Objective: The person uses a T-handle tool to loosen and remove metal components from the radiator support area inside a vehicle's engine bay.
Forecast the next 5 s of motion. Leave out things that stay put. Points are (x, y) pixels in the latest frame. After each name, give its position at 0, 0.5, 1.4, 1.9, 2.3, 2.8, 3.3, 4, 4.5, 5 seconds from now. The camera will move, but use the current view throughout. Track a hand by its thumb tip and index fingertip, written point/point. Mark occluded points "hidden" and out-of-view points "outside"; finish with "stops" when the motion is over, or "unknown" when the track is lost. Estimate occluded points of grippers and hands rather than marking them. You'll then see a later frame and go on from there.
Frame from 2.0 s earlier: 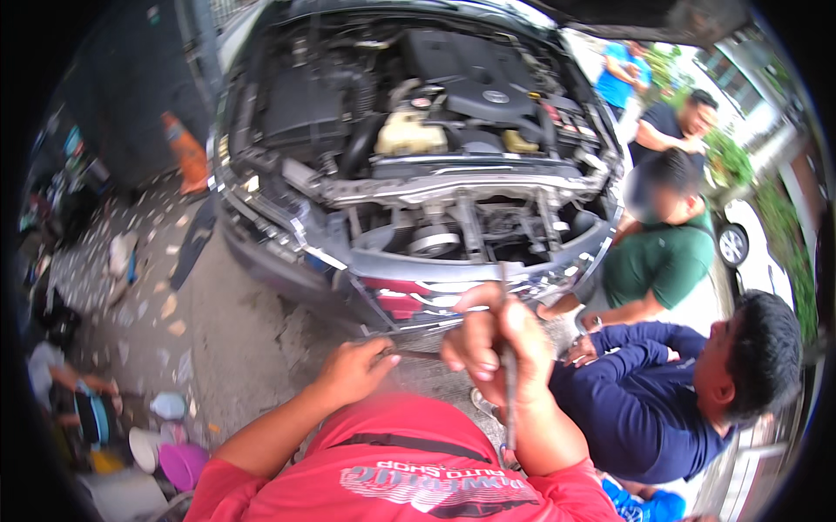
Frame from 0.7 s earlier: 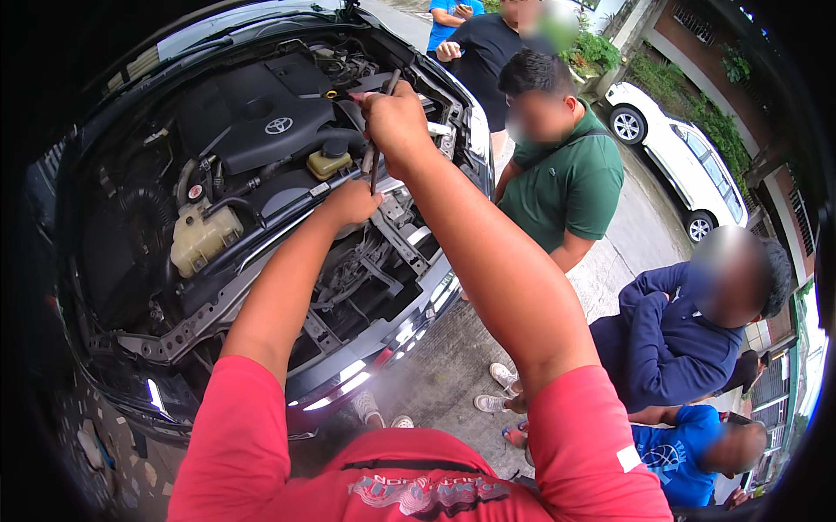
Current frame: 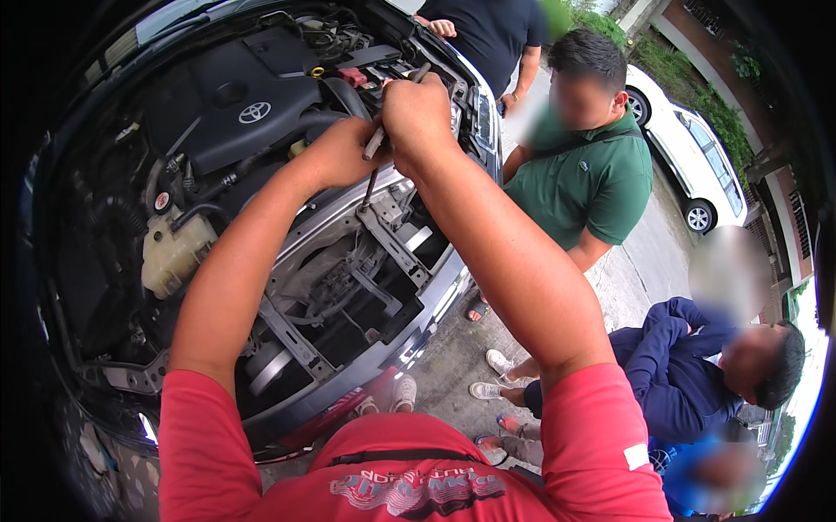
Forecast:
T-handle socket wrench: (375, 167) (339, 148) (380, 114) (347, 177) (398, 132) (391, 136) (413, 127) (417, 121) (380, 172) (363, 178)
left hand: (396, 152)/(390, 148) (410, 130)/(402, 134) (403, 123)/(399, 129) (397, 118)/(398, 109) (393, 141)/(390, 150) (408, 144)/(404, 152) (422, 142)/(424, 140) (428, 136)/(422, 139) (428, 140)/(422, 137) (411, 126)/(420, 113)
right hand: (393, 87)/(388, 86) (313, 151)/(346, 113) (391, 103)/(384, 91) (325, 102)/(332, 94) (388, 55)/(360, 67) (387, 102)/(392, 68) (336, 93)/(336, 80) (343, 82)/(346, 68) (398, 54)/(357, 61) (371, 102)/(384, 55)

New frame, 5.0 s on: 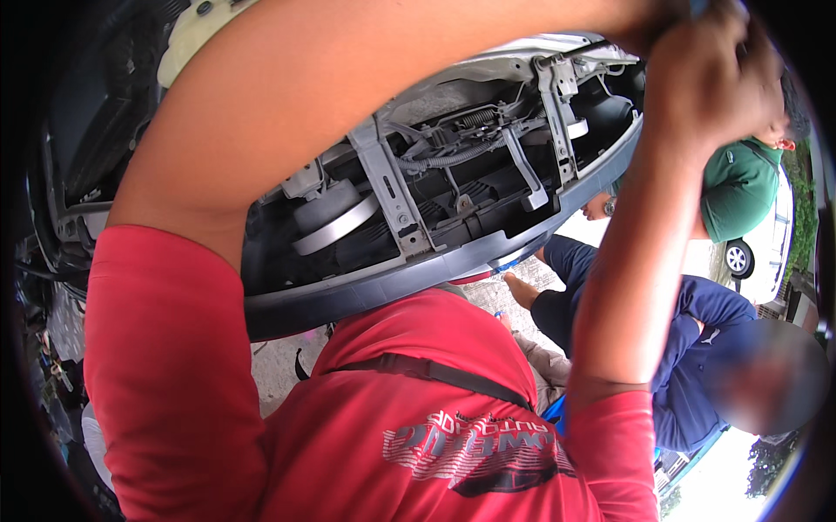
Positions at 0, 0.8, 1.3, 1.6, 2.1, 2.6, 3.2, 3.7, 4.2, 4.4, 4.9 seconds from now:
T-handle socket wrench: (604, 43) (618, 53) (594, 28) (614, 27) (604, 29) (695, 68) (676, 28) (620, 47) (629, 31) (713, 66) (653, 4)
left hand: (685, 42)/(691, 36) (660, 14)/(647, 1) (650, 11)/(644, 4) (667, 39)/(642, 21) (679, 47)/(690, 39) (695, 91)/(668, 69) (681, 52)/(649, 38) (657, 13)/outside (676, 28)/(659, 13) (694, 72)/(668, 52) (682, 37)/(649, 21)

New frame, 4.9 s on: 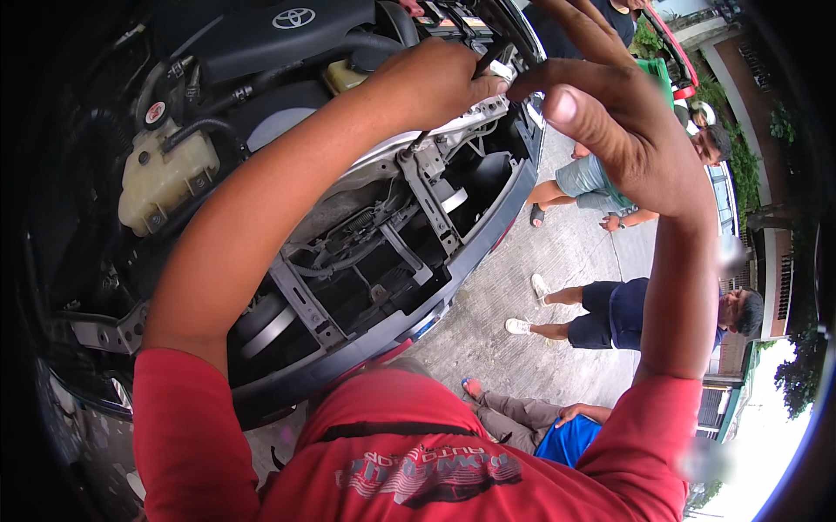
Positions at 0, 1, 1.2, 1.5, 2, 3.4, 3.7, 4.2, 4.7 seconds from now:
T-handle socket wrench: (477, 70) (458, 103) (455, 82) (440, 87) (599, 84) (569, 120) (597, 105) (585, 133) (586, 133)
left hand: (506, 88)/(479, 87) (419, 159)/(398, 154) (417, 160)/(397, 156) (414, 164)/(396, 155) (420, 150)/(408, 146) (551, 135)/(536, 134) (553, 134)/(539, 135) (565, 138)/(544, 133) (589, 106)/(587, 85)
right hand: (546, 89)/(537, 49) (530, 65)/(497, 58) (528, 61)/(488, 56) (518, 65)/(470, 77) (640, 52)/(611, 42) (610, 93)/(598, 79) (625, 92)/(643, 88) (643, 100)/(636, 123) (624, 101)/(619, 88)

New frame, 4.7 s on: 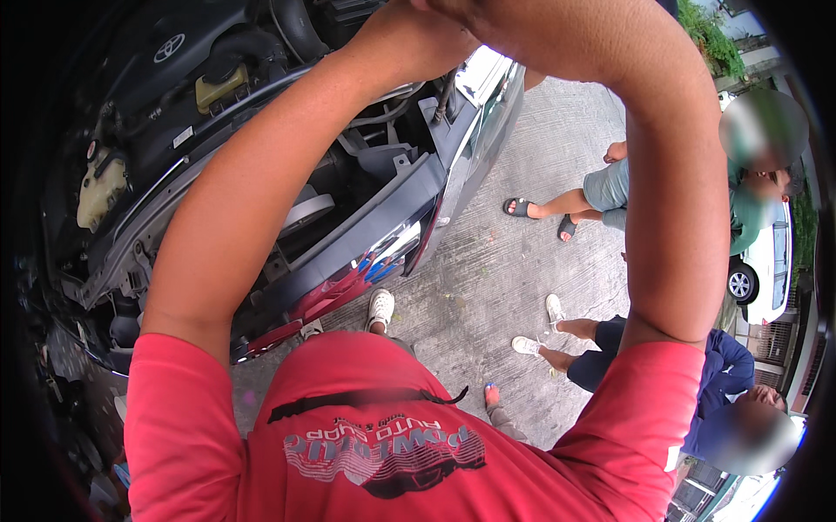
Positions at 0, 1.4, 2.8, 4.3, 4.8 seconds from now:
T-handle socket wrench: (448, 85) (487, 30) (522, 19) (490, 74) (611, 68)
small metal bolt: hidden hidden hidden (448, 118) (407, 68)
left hand: (486, 41)/(490, 9) (510, 46)/(486, 47) (535, 28)/(521, 26) (447, 130)/(436, 119) (418, 77)/(419, 92)
right hand: outside outside outside (490, 41)/(465, 37) (729, 61)/(679, 7)

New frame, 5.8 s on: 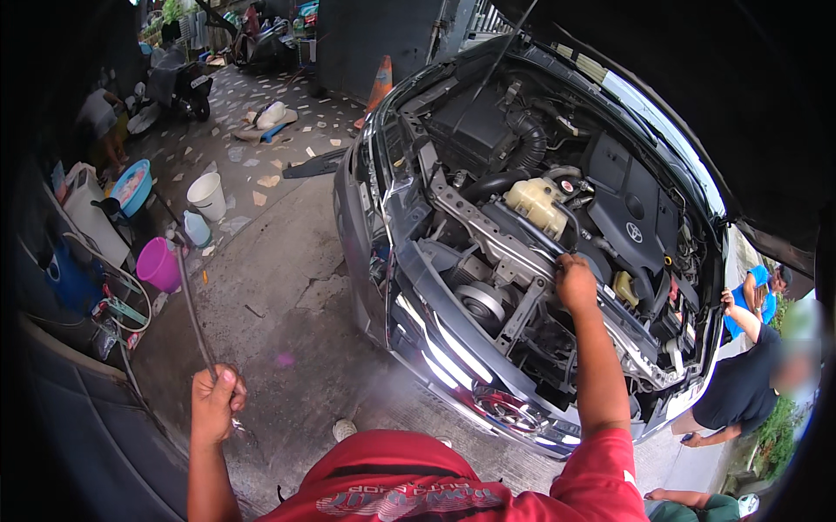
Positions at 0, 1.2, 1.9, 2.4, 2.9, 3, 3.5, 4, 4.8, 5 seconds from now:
T-handle socket wrench: (196, 326) (134, 270) (176, 244) (243, 262) (256, 278) stops
slim metal pry tool: (525, 232) (438, 210) (294, 249) (276, 305) (270, 299) (275, 303) (268, 302) stops
left hand: (226, 368)/(234, 395) (141, 287)/(140, 303) (175, 269)/(173, 282) (239, 276)/(235, 282) (251, 296)/(248, 299) (252, 297)/(251, 299) (221, 316)/(222, 311) (242, 315)/(244, 317) (368, 326)/(382, 330) (378, 338)/(367, 307)
right hand: (563, 273)/(562, 262) (433, 223)/(448, 229) (298, 269)/(310, 276) (278, 316)/(281, 319) (275, 315)/(281, 311) (281, 326)/(288, 322) (272, 369)/(274, 371) (317, 390)/(328, 391) (396, 360)/(397, 352) (395, 355)/(398, 343)

